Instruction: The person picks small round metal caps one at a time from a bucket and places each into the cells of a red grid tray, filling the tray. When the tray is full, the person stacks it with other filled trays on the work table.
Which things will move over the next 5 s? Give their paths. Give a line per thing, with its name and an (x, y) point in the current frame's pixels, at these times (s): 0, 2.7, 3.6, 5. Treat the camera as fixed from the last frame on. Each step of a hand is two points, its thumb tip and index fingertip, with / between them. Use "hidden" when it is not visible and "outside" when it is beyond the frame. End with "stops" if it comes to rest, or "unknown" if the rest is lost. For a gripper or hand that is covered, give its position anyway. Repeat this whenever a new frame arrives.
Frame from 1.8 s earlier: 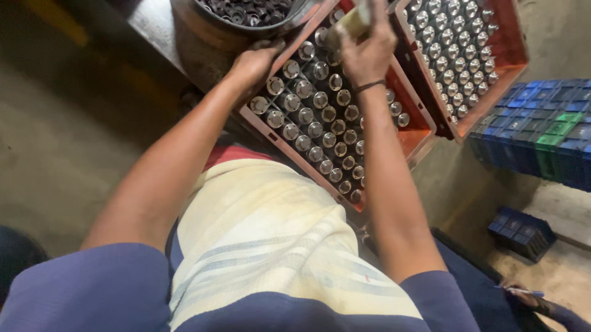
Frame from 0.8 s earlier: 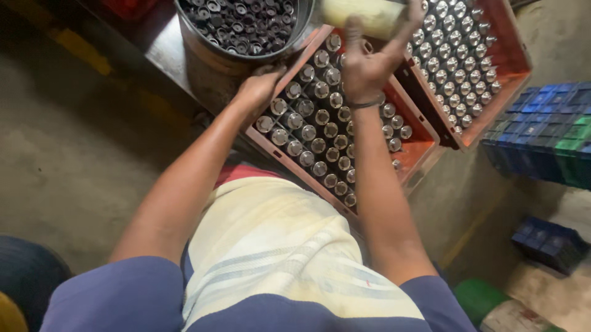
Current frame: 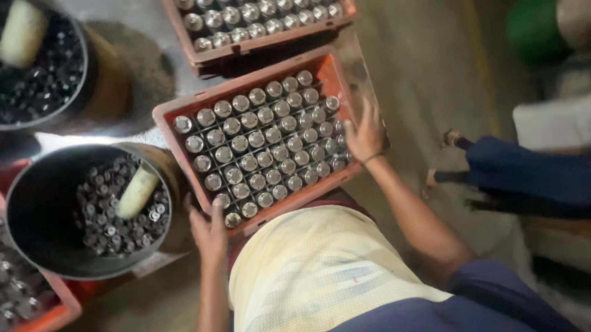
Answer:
red grid tray of metal parts: (259, 143) (221, 157) (329, 221) outside
left hand: (219, 201)/(201, 201) (142, 202)/(132, 211) (256, 256)/(244, 246) outside
right hand: (345, 121)/(361, 98) (312, 130)/(303, 119) (387, 217)/(383, 206) outside

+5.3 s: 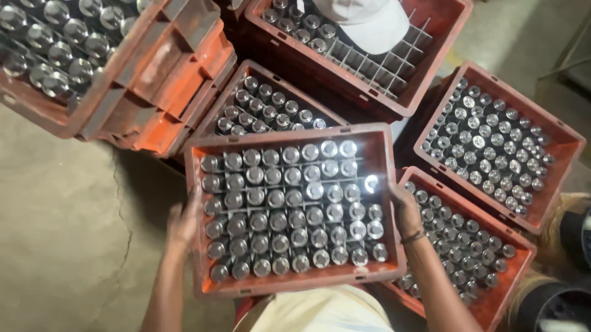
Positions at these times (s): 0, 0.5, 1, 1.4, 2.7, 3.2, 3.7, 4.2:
red grid tray of metal parts: (294, 210) (288, 166) (286, 152) (283, 150) (288, 141) stops
white baseball cap: (368, 18) (368, 18) (368, 18) (368, 18) hidden outside stops
left hand: (197, 185)/(206, 196) (240, 200)/(232, 204) (229, 175)/(221, 180) (228, 175)/(220, 182) (229, 188)/(223, 192) (100, 121)/(99, 133) (153, 151)/(150, 159) (232, 179)/(226, 185)
right hand: (393, 186)/(382, 186) (393, 183)/(382, 177) (387, 181)/(393, 181) (408, 51)/(420, 53) unknown

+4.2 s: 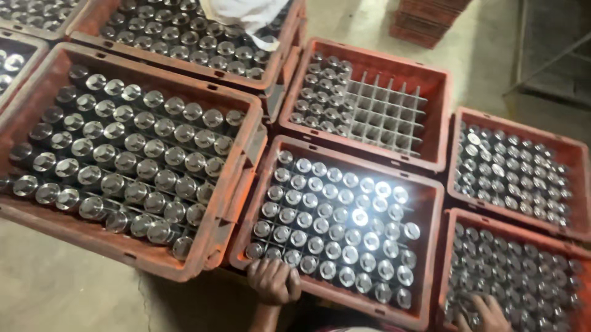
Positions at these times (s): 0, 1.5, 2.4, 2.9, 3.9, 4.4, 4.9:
orange-red grid tray of metal parts: (513, 277) (513, 277) (513, 277) (513, 277) (482, 311) outside (406, 236)
left hand: (293, 266)/(286, 273) (354, 270)/(337, 243) (378, 304)/(364, 293) outside (376, 271)/(374, 276) (488, 282)/(466, 277) (299, 209)/(284, 197)
right hand: (458, 305)/(462, 288) outside outside outside outside outside (522, 279)/(512, 270)

